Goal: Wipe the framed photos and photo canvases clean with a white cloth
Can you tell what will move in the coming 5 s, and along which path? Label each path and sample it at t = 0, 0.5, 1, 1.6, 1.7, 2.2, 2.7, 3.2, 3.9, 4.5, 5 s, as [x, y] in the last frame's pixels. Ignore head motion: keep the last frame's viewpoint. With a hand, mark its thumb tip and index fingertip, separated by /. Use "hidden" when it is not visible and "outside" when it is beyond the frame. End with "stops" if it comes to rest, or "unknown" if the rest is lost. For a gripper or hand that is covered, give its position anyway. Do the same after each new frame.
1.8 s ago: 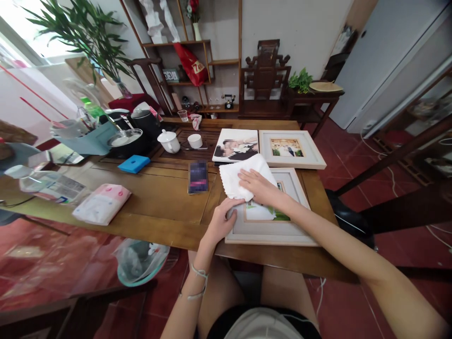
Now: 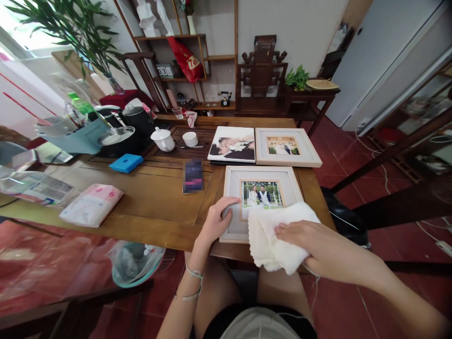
white cleaning cloth: [281, 235] [281, 176] [281, 211] [288, 226] [290, 240] [279, 175] [280, 204] [276, 209] [272, 191] [284, 186] [260, 223]
right hand: [305, 247]/[274, 233] [286, 192]/[274, 180] [299, 227]/[274, 214] [308, 241]/[275, 224] [313, 255]/[275, 237] [282, 191]/[272, 179] [295, 221]/[270, 203] [287, 229]/[262, 213] [276, 208]/[261, 196] [289, 206]/[277, 187] [254, 241]/[243, 228]

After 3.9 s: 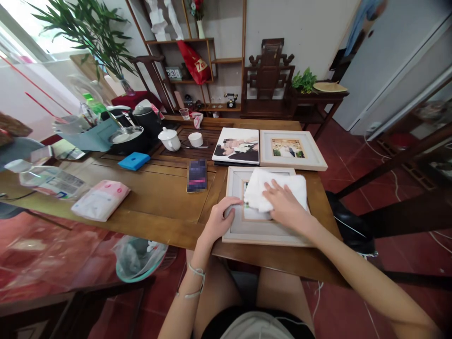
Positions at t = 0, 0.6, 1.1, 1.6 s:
white cleaning cloth: [275, 192] [287, 188] [263, 224] [293, 215]
right hand: [279, 210]/[264, 197] [293, 209]/[280, 189] [255, 241]/[245, 229] [308, 234]/[282, 216]

